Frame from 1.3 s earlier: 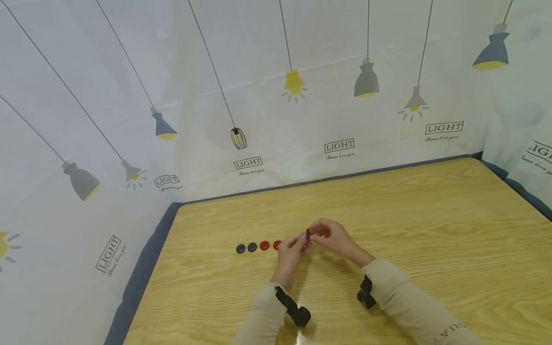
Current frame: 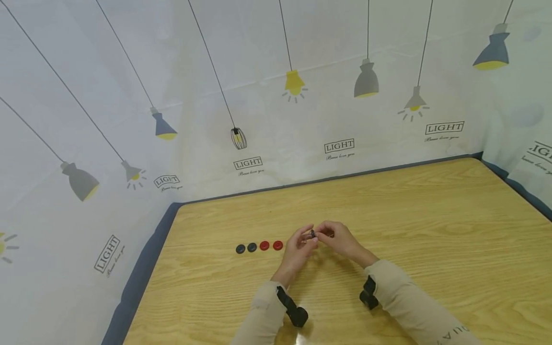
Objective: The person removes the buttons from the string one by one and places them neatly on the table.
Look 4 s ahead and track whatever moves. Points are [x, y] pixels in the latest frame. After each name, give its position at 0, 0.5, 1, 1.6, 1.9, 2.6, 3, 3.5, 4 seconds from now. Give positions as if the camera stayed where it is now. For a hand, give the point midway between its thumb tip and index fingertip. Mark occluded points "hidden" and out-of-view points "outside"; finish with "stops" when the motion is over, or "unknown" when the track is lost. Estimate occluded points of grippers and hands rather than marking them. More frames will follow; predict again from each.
black button: [312, 234] [309, 235] [304, 238] [297, 243] [294, 245] stops
thin pink string: hidden [318, 236] [319, 234] [327, 235] [333, 234] [347, 240] stops
left hand: [313, 228] [311, 230] [306, 234] [299, 239] [297, 240] stops
right hand: [314, 231] [320, 230] [336, 226] [356, 223] [365, 223] [371, 229] stops

